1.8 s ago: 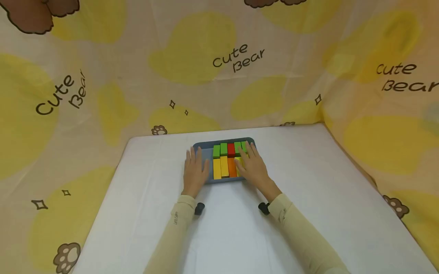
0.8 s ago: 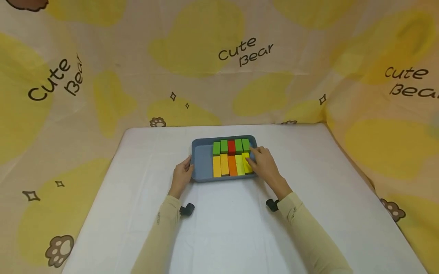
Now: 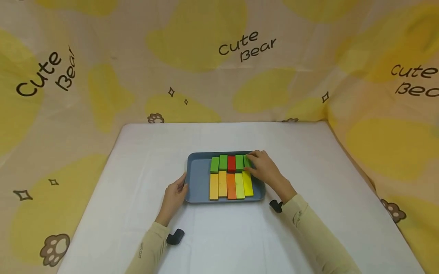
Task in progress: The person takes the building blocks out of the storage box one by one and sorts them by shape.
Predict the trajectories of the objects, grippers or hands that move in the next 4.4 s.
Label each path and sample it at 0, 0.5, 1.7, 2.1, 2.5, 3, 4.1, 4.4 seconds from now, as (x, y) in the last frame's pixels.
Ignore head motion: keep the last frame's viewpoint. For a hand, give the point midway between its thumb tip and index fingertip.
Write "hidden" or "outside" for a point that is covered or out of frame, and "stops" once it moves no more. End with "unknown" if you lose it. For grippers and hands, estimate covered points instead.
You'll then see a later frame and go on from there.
green block: (248, 161) (245, 161) (253, 155) (263, 147) stops
green block: (239, 162) (239, 162) (239, 162) (239, 162) (239, 162) (239, 162) (239, 162) (230, 159)
right hand: (243, 162) (242, 163) (251, 157) (261, 149) (262, 148) (262, 148) (236, 157) (233, 162)

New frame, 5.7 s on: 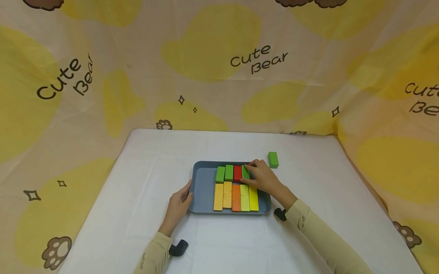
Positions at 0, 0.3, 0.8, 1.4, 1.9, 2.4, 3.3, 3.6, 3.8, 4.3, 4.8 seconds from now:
green block: (246, 172) (246, 172) (263, 157) (284, 157) stops
right hand: (240, 174) (240, 173) (259, 160) (282, 157) (281, 158) (282, 158) (260, 159) (249, 162) (240, 166) (234, 173) (232, 174)

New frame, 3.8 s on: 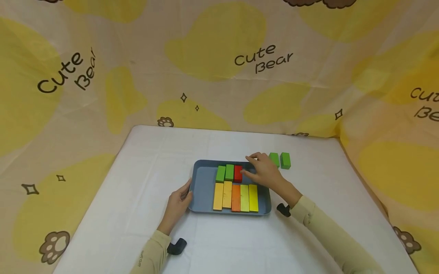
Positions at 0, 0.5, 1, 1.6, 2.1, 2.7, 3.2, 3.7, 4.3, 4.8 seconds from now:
red block: (238, 174) (238, 172) (237, 172) (238, 173) (242, 171) (281, 154) (301, 157) stops
right hand: (241, 166) (235, 173) (233, 174) (233, 174) (239, 172) (279, 155) (297, 154) (303, 154) (303, 159) (305, 160)

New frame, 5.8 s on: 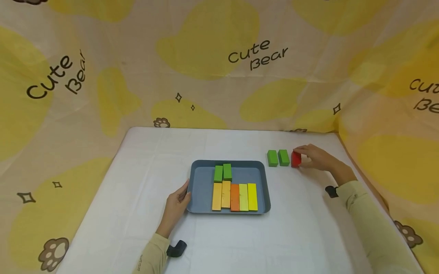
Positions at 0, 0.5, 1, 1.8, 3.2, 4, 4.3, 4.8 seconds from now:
green block: (227, 171) (227, 171) (227, 171) (227, 171) (227, 171) (227, 172) (228, 172) (236, 170)
right hand: (295, 158) (291, 161) (291, 158) (291, 158) (226, 173) (224, 174) (224, 174) (234, 171)

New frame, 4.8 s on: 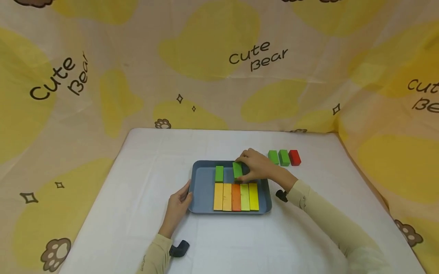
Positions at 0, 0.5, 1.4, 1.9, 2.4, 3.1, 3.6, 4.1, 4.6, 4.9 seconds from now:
green block: (237, 170) (287, 154) (304, 157) stops
right hand: (235, 172) (285, 156) (303, 157) (304, 157) (303, 156) (258, 148) (219, 165) (216, 174) stops

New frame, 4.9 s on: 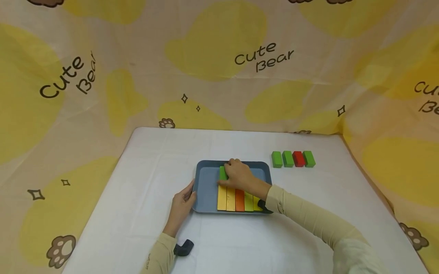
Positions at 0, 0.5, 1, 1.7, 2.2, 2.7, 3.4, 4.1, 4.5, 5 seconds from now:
green block: (223, 174) (224, 173) (247, 161) (312, 149) (322, 157) stops
right hand: (220, 177) (220, 175) (243, 161) (310, 150) (319, 156) (317, 159) (316, 159) (281, 169) (258, 190) (257, 197)

